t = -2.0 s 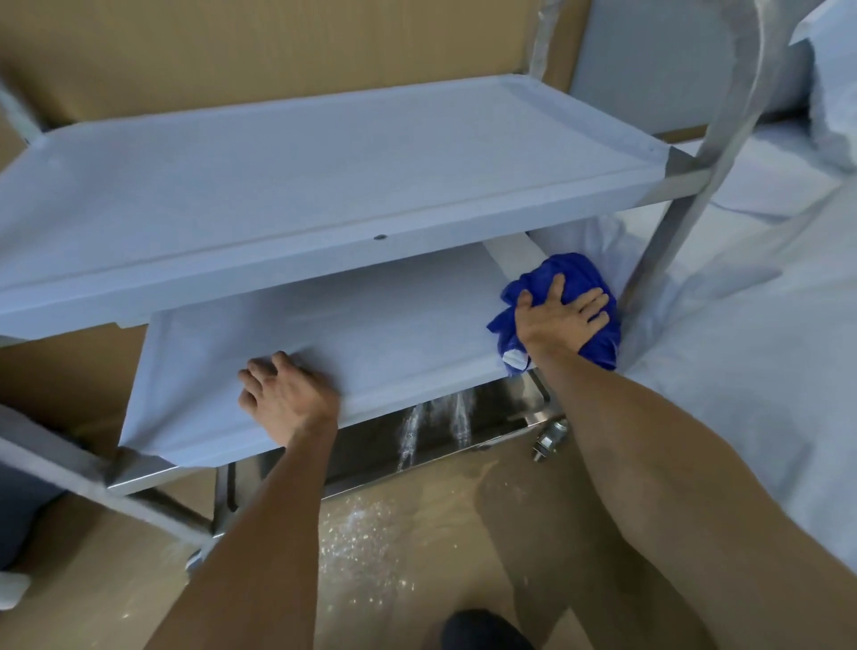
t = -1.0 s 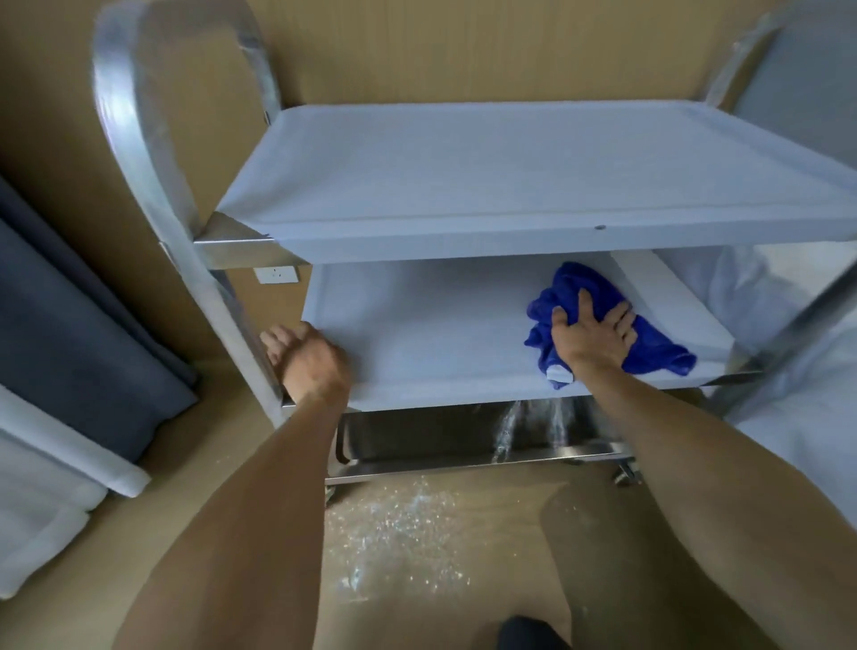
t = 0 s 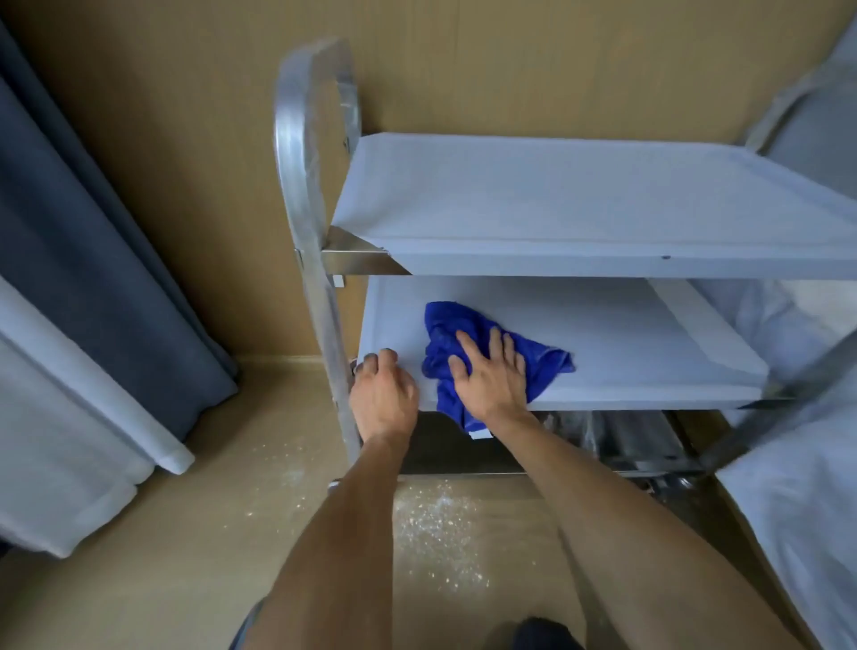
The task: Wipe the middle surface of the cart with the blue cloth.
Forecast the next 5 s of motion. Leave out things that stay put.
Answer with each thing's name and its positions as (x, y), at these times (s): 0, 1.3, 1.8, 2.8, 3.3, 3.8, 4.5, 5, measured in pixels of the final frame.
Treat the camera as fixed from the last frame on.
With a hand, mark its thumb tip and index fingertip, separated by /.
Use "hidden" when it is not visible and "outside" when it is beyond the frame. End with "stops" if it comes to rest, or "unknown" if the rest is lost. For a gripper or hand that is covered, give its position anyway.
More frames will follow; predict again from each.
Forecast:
blue cloth: (482, 359) (425, 366) (561, 381) (585, 343) (693, 377) (581, 324) (686, 391) (697, 337)
left hand: (396, 371)/(394, 368) (346, 308)/(291, 311) (465, 380)/(449, 360) (477, 351)/(462, 347) (510, 348)/(494, 346) (517, 354)/(503, 333) (488, 367)/(473, 365) (493, 356)/(475, 346)
right hand: (456, 357)/(466, 330) (388, 390)/(402, 356) (526, 372)/(541, 345) (561, 336)/(566, 313) (666, 356)/(687, 339) (553, 313)/(562, 295) (657, 377)/(675, 355) (665, 316)/(690, 306)

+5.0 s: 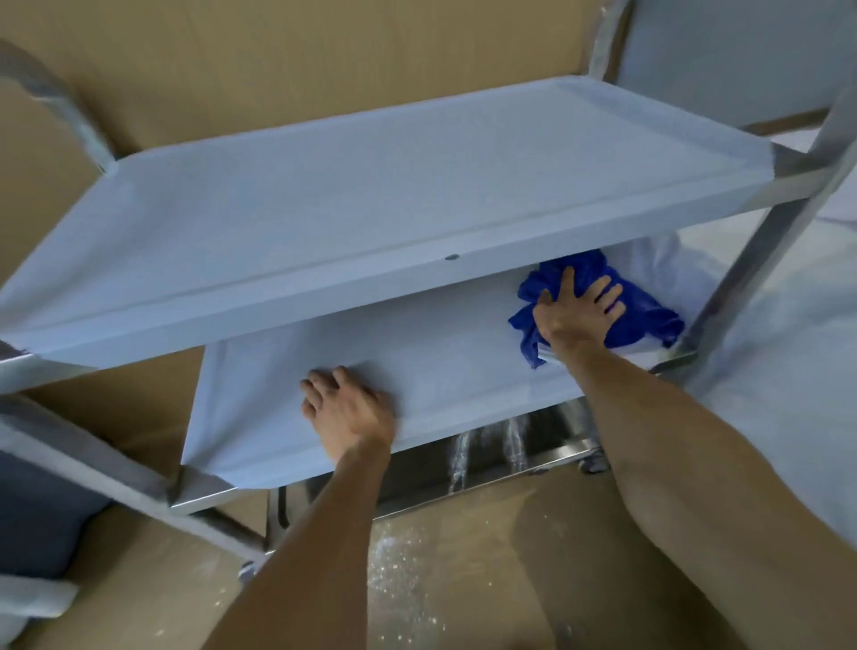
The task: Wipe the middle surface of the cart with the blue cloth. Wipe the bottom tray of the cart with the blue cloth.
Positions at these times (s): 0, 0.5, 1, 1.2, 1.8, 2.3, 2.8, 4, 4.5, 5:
blue cloth: (591, 306) (441, 354) (449, 399) (339, 423) (256, 447) (474, 405) (659, 329) outside outside (356, 574)
left hand: (361, 395)/(342, 386) (361, 392)/(345, 386) (140, 521)/(131, 525) (86, 525)/(103, 520) (79, 507)/(99, 518) (313, 479)/(288, 458) (418, 428)/(393, 411) outside outside/(285, 631) (292, 572)/(272, 531)
right hand: (551, 291)/(578, 271) (412, 361)/(413, 330) (384, 437)/(418, 382) (288, 481)/(305, 405) (235, 501)/(233, 437) (434, 434)/(452, 386) (635, 340)/(690, 348) (403, 648)/(444, 592) (390, 601)/(399, 599) (394, 526)/(384, 509)

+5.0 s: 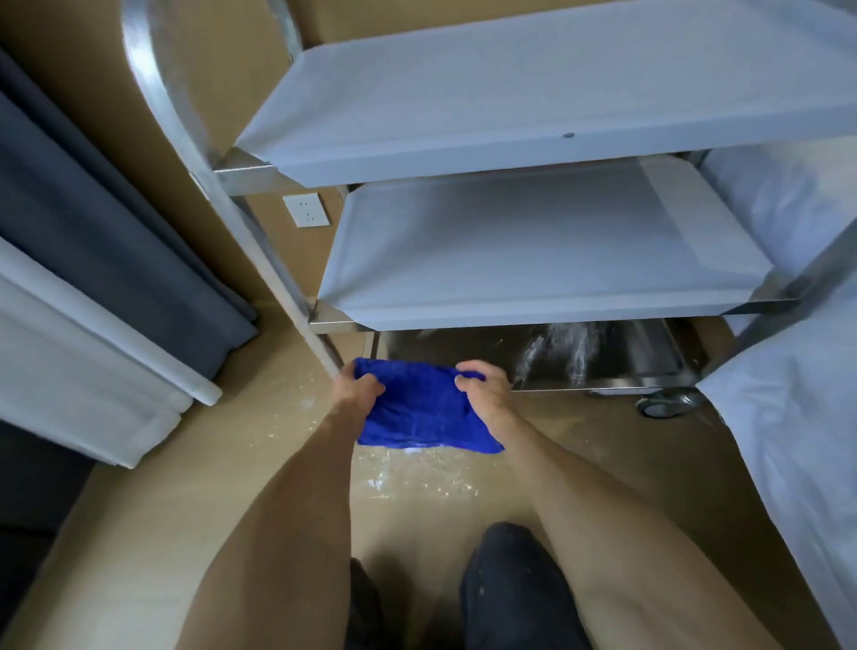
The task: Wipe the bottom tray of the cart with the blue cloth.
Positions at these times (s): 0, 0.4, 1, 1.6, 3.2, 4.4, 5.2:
blue cloth: (422, 406) (427, 369) (398, 365) (523, 369) (538, 366) (550, 348) (581, 349)
left hand: (378, 389)/(367, 362) (372, 402)/(361, 394) (332, 358)/(328, 367) (331, 359)/(323, 368) (416, 375)/(382, 375) (502, 369)/(493, 347) (499, 375)/(496, 358)
right hand: (457, 381)/(452, 368) (455, 406)/(468, 371) (363, 393)/(369, 356) (497, 372)/(517, 352) (521, 365)/(540, 352) (516, 343)/(531, 327) (544, 347)/(562, 337)

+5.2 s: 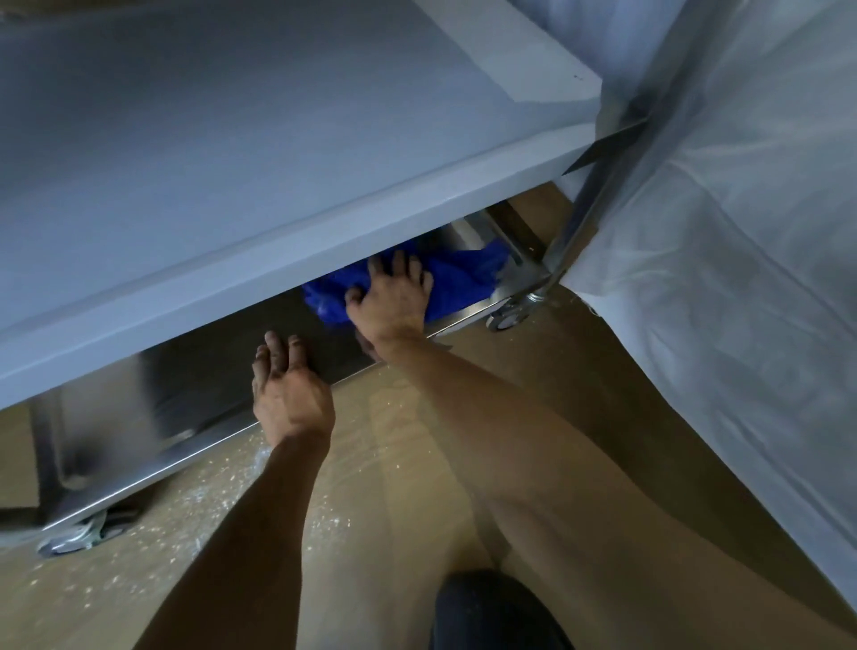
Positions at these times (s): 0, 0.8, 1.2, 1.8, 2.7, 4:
blue cloth: (408, 280) (348, 308) (474, 276) (220, 386) (11, 467) (245, 382)
left hand: (309, 366)/(297, 341) (305, 373)/(291, 344) (178, 435)/(131, 414) (119, 474)/(126, 460) outside outside
right hand: (358, 297)/(379, 273) (319, 324)/(334, 285) (443, 284)/(463, 247) (232, 392)/(252, 369) outside (239, 425)/(258, 373)

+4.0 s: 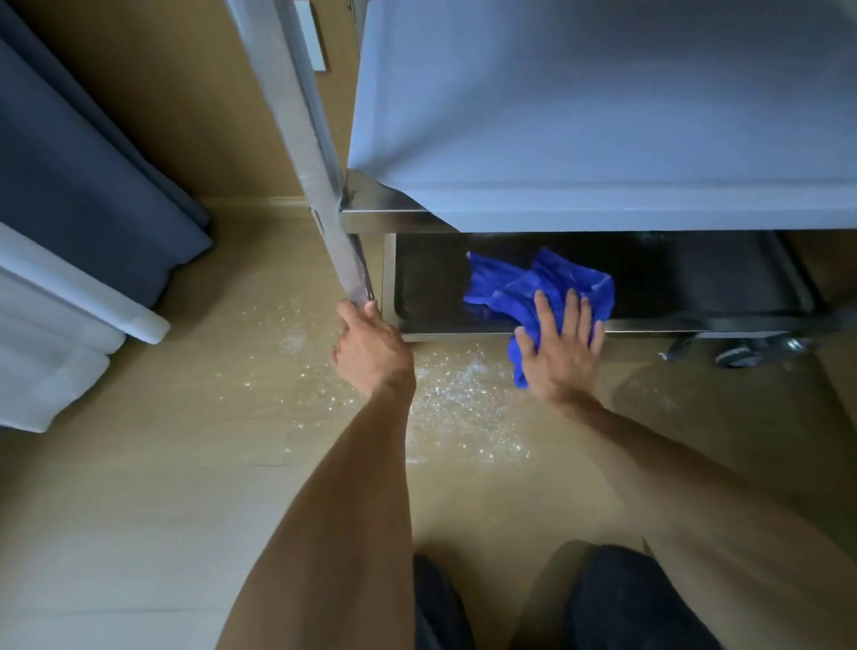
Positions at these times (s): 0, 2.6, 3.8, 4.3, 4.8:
blue cloth: (540, 300) (738, 316) (583, 310) (775, 313) (851, 308)
left hand: (364, 301)/(365, 317) (417, 355)/(378, 328) (408, 367)/(381, 342) (473, 372)/(450, 347) (547, 363)/(545, 348)
right hand: (525, 330)/(546, 299) (727, 317)/(760, 327) (577, 345)/(599, 306) (768, 328)/(792, 327) (843, 301)/outside

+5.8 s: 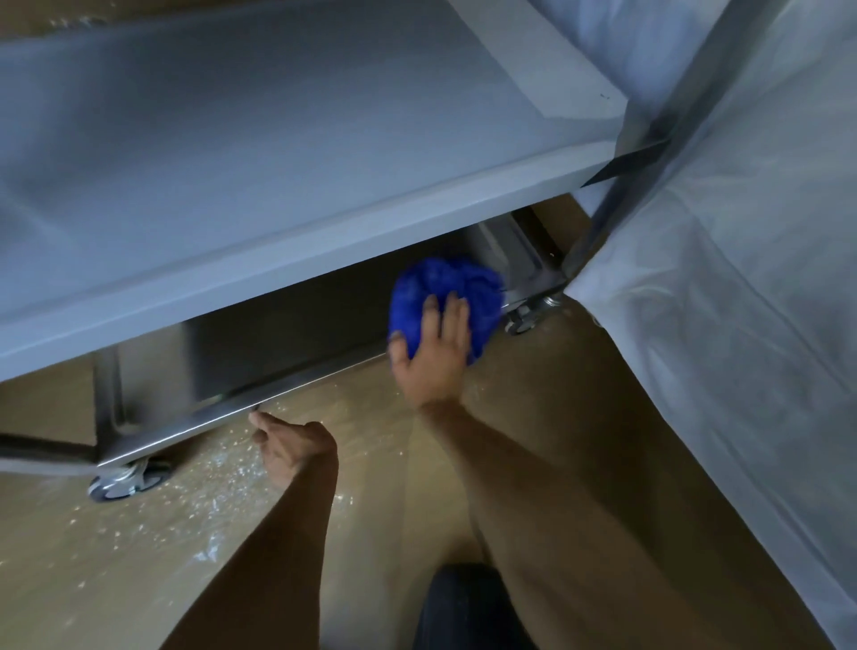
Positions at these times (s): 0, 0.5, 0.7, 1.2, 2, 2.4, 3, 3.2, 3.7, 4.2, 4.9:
blue cloth: (445, 304) (533, 266) (530, 269) (310, 343) (255, 366) (424, 306) (477, 283) (356, 326) (140, 413) (469, 296) (259, 423)
left hand: (304, 433)/(259, 417) (286, 464)/(253, 436) (285, 461)/(251, 428) (176, 518)/(89, 532) (149, 547)/(102, 531) (285, 470)/(259, 437) (273, 468)/(238, 441) (237, 500)/(202, 472) (163, 561)/(118, 546) (266, 459)/(234, 452) (201, 456)/(169, 456)
right hand: (401, 333)/(434, 302) (520, 285)/(548, 270) (506, 285)/(534, 272) (268, 389)/(297, 349) (271, 425)/(238, 366) (423, 355)/(427, 300) (451, 331)/(471, 276) (332, 388)/(340, 323) (142, 481)/(123, 417) (451, 318)/(486, 291) (282, 457)/(270, 433)

